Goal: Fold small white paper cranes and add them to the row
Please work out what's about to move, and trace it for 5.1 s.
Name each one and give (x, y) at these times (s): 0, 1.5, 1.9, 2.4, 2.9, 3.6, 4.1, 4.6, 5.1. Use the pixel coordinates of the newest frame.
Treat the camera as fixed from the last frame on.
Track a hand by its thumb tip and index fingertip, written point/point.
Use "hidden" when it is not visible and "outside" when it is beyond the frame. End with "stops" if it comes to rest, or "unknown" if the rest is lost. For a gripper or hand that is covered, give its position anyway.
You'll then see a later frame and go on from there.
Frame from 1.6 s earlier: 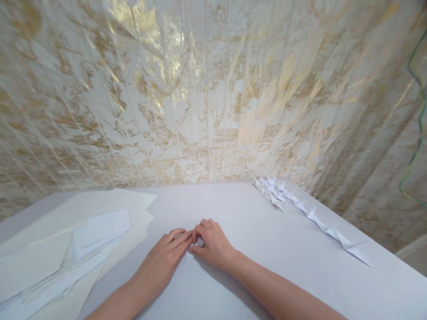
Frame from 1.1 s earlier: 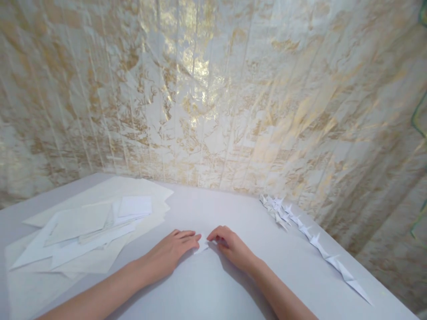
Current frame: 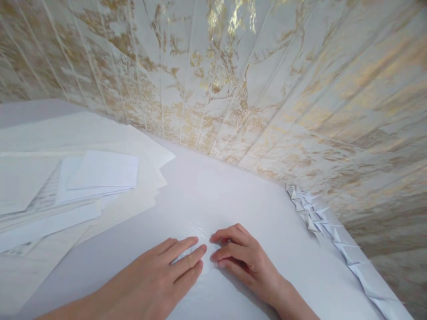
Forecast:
small folded white paper: (207, 256) (206, 258) (208, 250) (212, 248) (212, 253) (214, 256) (198, 274) (197, 280) (203, 278)
left hand: (187, 280)/(204, 270) (199, 283)/(205, 273) (199, 282)/(205, 271) (196, 280)/(205, 271) (183, 282)/(211, 271) (197, 279)/(211, 277) (189, 293)/(190, 283) (182, 275)/(192, 281) (194, 275)/(191, 289)
right hand: (218, 262)/(211, 265) (215, 247)/(213, 252) (215, 259)/(208, 237) (227, 246)/(215, 227) (208, 276)/(210, 233) (211, 278)/(210, 230) (221, 285)/(198, 256) (217, 292)/(200, 258) (217, 292)/(203, 258)

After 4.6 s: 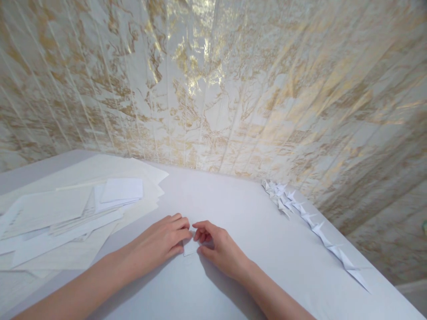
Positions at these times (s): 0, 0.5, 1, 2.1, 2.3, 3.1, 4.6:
left hand: (181, 244)/(188, 247) (188, 241)/(187, 250) (186, 237)/(186, 248) (187, 235)/(189, 245) (187, 236)/(189, 244) (187, 237)/(187, 245) (180, 240)/(189, 243)

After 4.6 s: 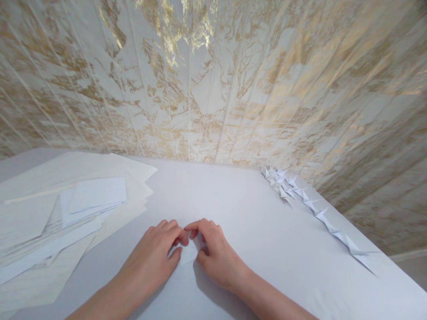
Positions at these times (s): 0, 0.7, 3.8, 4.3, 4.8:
left hand: (174, 247)/(185, 249) (182, 253)/(190, 242) unknown
right hand: (207, 257)/(187, 237) (196, 257)/(190, 228) (201, 253)/(187, 243) (206, 251)/(189, 240) (208, 243)/(190, 234)

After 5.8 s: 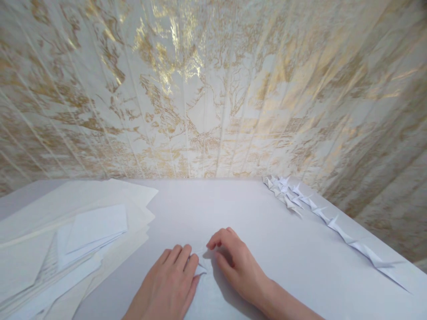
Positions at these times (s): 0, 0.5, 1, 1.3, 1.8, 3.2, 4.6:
small folded white paper: (199, 268) (199, 271) (197, 270) (196, 270) (194, 270) (190, 270) (194, 266)
left hand: (192, 274)/(196, 271) (179, 271)/(192, 266) (189, 267)/(193, 281) (191, 262)/(191, 278) (188, 264)/(192, 277) (182, 274)/(194, 272) (182, 268)/(193, 270)
right hand: (222, 257)/(208, 251) (211, 276)/(193, 274) (205, 270)/(202, 276) (202, 267)/(204, 273) (201, 265)/(202, 270) (200, 270)/(196, 268) (209, 276)/(194, 265)

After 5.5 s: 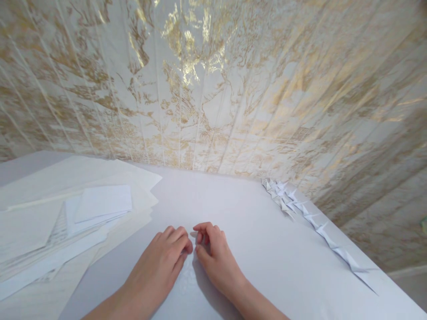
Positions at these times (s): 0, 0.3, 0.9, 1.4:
left hand: (182, 250)/(190, 258) (177, 268)/(193, 253) (177, 271)/(192, 254) (177, 256)/(187, 257)
right hand: (204, 251)/(193, 234) (209, 256)/(190, 235) (213, 264)/(190, 240) (196, 256)/(190, 251)

